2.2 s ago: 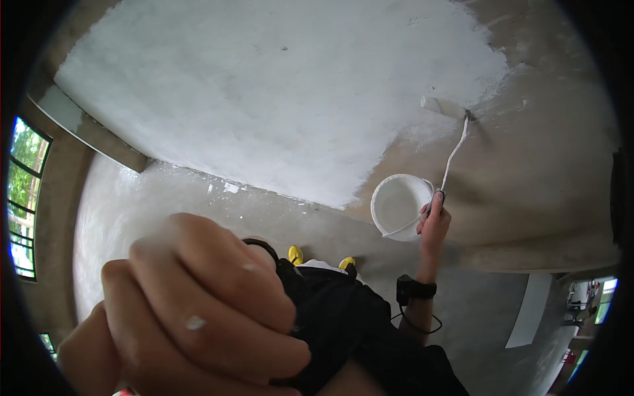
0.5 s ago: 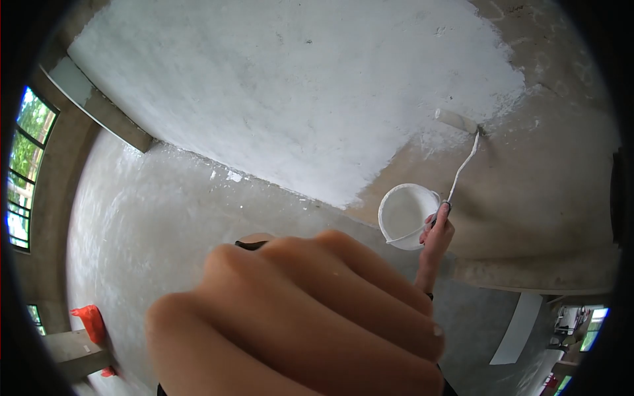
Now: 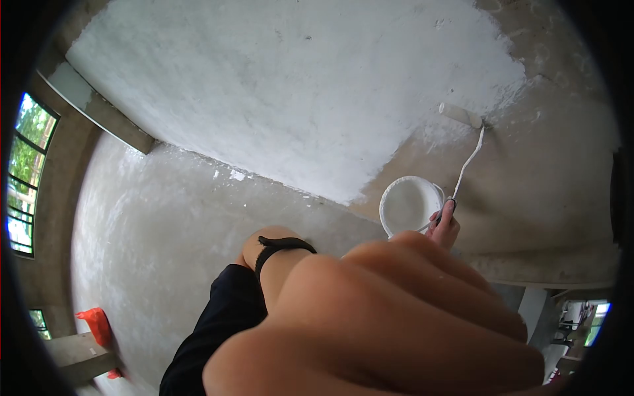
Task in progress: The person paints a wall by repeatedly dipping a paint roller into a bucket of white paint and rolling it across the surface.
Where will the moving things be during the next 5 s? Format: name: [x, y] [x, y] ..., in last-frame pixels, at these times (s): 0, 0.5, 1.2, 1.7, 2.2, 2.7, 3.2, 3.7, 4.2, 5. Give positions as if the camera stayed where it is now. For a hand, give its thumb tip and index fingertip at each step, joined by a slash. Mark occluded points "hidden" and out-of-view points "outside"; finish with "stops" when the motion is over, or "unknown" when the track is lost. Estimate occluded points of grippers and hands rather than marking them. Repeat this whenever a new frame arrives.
paint roller: [477, 149] [477, 152] [476, 154] [473, 150] [477, 151] [483, 155] [467, 160] [487, 146] [479, 152] [477, 153]
white paint bucket: [410, 208] [413, 209] [417, 211] [412, 207] [414, 210] [415, 210] [404, 209] [420, 194] [410, 209] [413, 206]
left hand: outside/[439, 387] outside/[475, 369] outside outside outside outside [239, 357]/[288, 299] unknown

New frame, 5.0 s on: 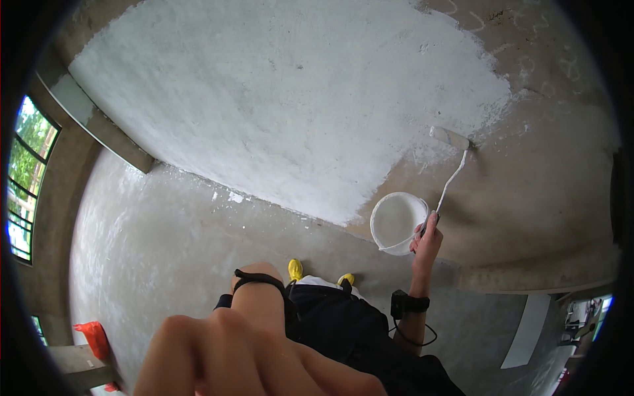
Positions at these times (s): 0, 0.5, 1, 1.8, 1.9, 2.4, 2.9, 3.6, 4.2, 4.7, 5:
left hand: outside outside outside/[488, 374] [500, 389]/[505, 362] [499, 388]/[504, 360] [498, 383]/[500, 353] outside/[492, 372] [485, 392]/[482, 375] [520, 394]/[522, 380] outside/[502, 393] outside

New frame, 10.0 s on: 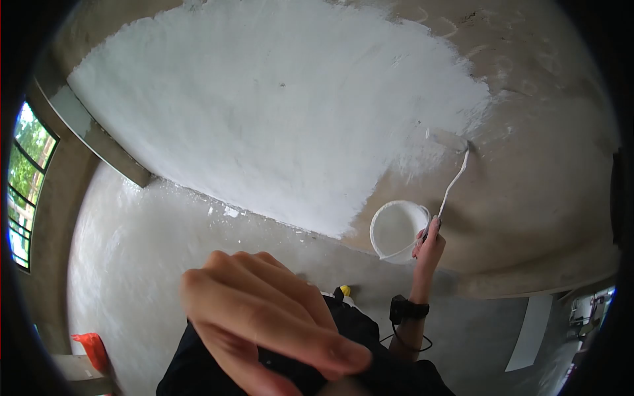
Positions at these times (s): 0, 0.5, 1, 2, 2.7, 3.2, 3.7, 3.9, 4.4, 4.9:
left hand: outside/[332, 357] [291, 391]/[314, 365] [295, 387]/[315, 362] [294, 377]/[308, 360] [296, 351]/[304, 337] [277, 342]/[283, 331] [224, 356]/[235, 347] [205, 356]/[212, 350] [192, 354]/[198, 346] [230, 358]/[233, 353]

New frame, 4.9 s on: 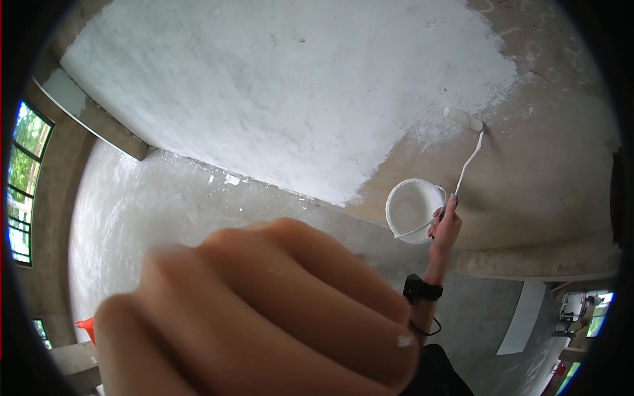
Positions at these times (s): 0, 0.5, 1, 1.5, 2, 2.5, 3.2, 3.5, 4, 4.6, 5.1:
white paint bucket: [414, 210] [415, 209] [417, 208] [417, 195] [414, 202] stops
left hand: outside/[276, 395] outside unknown

